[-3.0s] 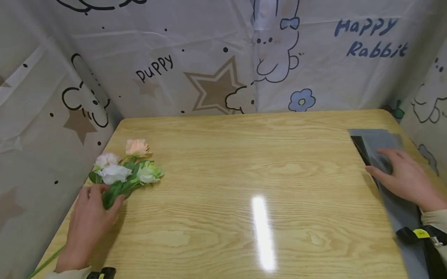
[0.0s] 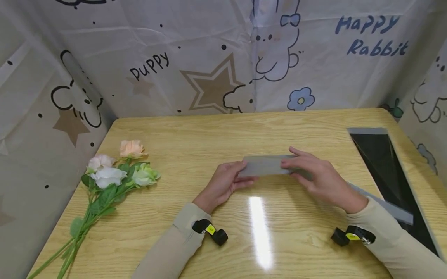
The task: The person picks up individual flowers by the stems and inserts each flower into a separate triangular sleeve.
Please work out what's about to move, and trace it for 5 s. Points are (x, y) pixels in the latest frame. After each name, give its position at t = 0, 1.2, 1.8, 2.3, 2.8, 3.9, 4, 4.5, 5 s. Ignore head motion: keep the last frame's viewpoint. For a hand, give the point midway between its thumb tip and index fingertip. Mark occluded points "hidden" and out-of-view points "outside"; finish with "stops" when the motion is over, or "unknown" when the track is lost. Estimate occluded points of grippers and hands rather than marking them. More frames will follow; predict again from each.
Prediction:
gray translucent triangular sleeve: (323, 186) (325, 174) (320, 176) (316, 172) (316, 173) (323, 181) (323, 180) (324, 180) (317, 172)
left hand: (244, 162) (248, 168) (247, 169) (247, 172) (246, 172) (246, 172) (245, 171) (244, 167) (247, 166)
right hand: (280, 170) (263, 165) (245, 166) (243, 170) (243, 171) (245, 170) (246, 170) (249, 166) (246, 170)

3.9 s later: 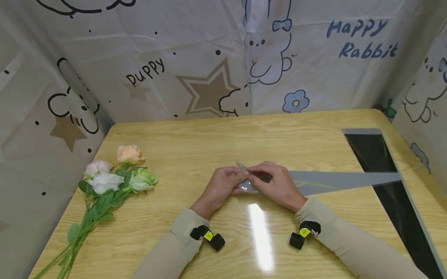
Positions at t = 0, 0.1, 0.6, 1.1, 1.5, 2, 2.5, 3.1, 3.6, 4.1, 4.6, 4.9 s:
gray translucent triangular sleeve: (318, 182) (317, 181) (318, 181) (311, 172) (310, 172) (311, 173) (310, 172) (308, 169) (306, 169) (305, 170) (307, 172) (309, 173)

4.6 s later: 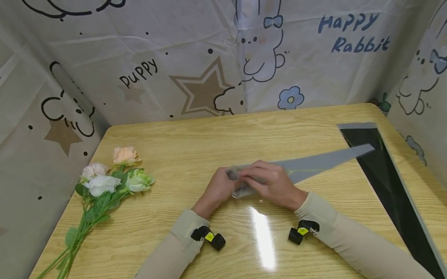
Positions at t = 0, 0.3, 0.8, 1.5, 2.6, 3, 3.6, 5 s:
light green artificial rose: (138, 181) (138, 181) (138, 181) (138, 181) (138, 181) (138, 181) (140, 180) (140, 135)
gray translucent triangular sleeve: (302, 168) (304, 169) (309, 173) stops
left hand: (239, 178) (241, 176) (232, 173) (181, 165) (110, 187) (126, 191) (129, 189) (124, 147)

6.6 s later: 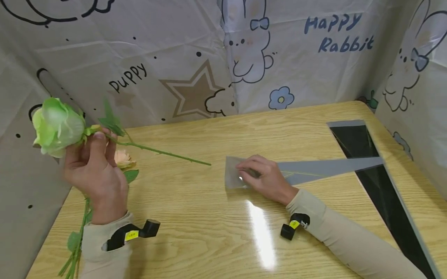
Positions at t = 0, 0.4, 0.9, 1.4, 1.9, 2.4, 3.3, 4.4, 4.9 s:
light green artificial rose: (61, 128) (81, 133) (81, 134) (67, 135) (101, 135) (136, 139) (161, 143) (196, 159) (204, 162)
left hand: (98, 130) (115, 137) (114, 138) (103, 139) (128, 139) (156, 142) (176, 148) (208, 161) (216, 164)

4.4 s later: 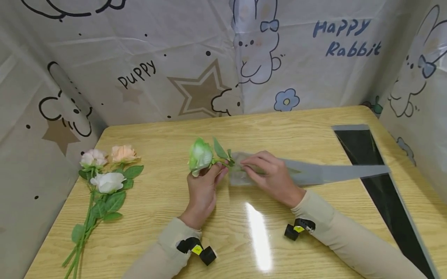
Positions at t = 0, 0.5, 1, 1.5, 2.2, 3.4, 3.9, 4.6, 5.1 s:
light green artificial rose: (203, 157) (210, 160) (217, 164) (220, 162) stops
left hand: (214, 159) (222, 162) (226, 165) (221, 166) (221, 170) (214, 170) (231, 182) (236, 171) (236, 171)
right hand: (238, 166) (238, 166) (237, 167) (238, 165) (241, 162) (244, 158) (247, 154) (243, 161) (244, 156)

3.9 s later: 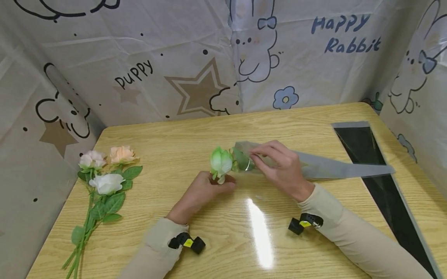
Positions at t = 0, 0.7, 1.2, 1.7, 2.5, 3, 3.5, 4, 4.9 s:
light green artificial rose: (222, 163) (218, 164) (220, 165) (226, 167) (225, 173) (232, 161) (231, 162) (234, 162) (243, 167)
gray translucent triangular sleeve: (312, 166) (310, 170) (313, 172) (322, 178) (329, 176) (337, 173) (336, 174) (336, 176) (333, 181)
left hand: (230, 181) (235, 171) (235, 171) (239, 175) (234, 178) (212, 162) (214, 161) (218, 161) (229, 168)
right hand: (246, 154) (241, 160) (242, 156) (243, 153) (249, 154) (257, 146) (256, 147) (250, 154) (245, 159)

